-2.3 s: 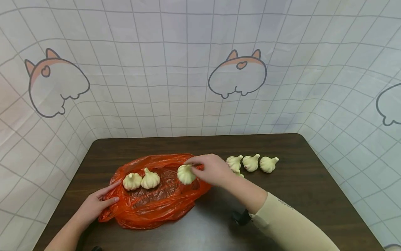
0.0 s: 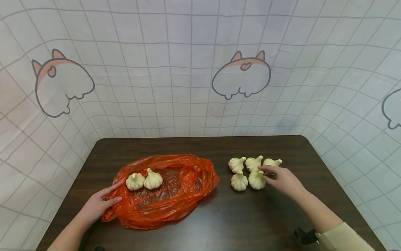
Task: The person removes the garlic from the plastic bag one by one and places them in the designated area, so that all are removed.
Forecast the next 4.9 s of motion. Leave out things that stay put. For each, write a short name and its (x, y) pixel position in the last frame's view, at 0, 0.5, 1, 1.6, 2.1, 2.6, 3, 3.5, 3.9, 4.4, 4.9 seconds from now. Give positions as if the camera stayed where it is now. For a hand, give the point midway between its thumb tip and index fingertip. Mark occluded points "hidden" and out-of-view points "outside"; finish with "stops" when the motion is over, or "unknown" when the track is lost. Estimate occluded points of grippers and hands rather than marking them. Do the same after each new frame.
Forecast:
right hand: (257, 171) (258, 168) (248, 164) (217, 160) (186, 159) (161, 167) (153, 168) (151, 170) (155, 170) (158, 171) (161, 170)

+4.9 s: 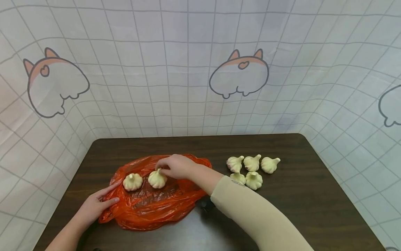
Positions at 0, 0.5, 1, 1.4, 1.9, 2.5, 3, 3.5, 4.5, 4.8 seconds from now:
white garlic bulb: (157, 179) (172, 178) (196, 170) (229, 162) (270, 168) (273, 178) stops
right hand: (159, 170) (173, 169) (200, 161) (233, 154) (273, 159) (272, 169) (270, 171) (272, 170) (261, 160) (243, 157)

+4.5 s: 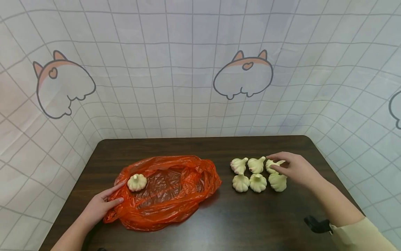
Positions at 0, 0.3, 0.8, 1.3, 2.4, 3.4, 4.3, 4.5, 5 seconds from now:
white garlic bulb: (137, 183) (137, 183) (137, 183) (137, 183) (137, 183) (143, 185) (157, 174) (165, 170) (193, 166)
right hand: (265, 161) (247, 158) (212, 154) (176, 163) (138, 177) (141, 180) (158, 165) (166, 161) (196, 158)

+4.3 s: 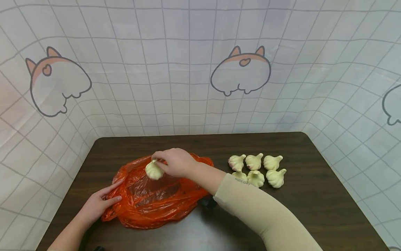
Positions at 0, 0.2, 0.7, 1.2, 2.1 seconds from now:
white garlic bulb: (154, 170) (162, 166) (190, 162) (224, 175) (245, 198)
right hand: (155, 161) (163, 157) (193, 154) (228, 168) (247, 191)

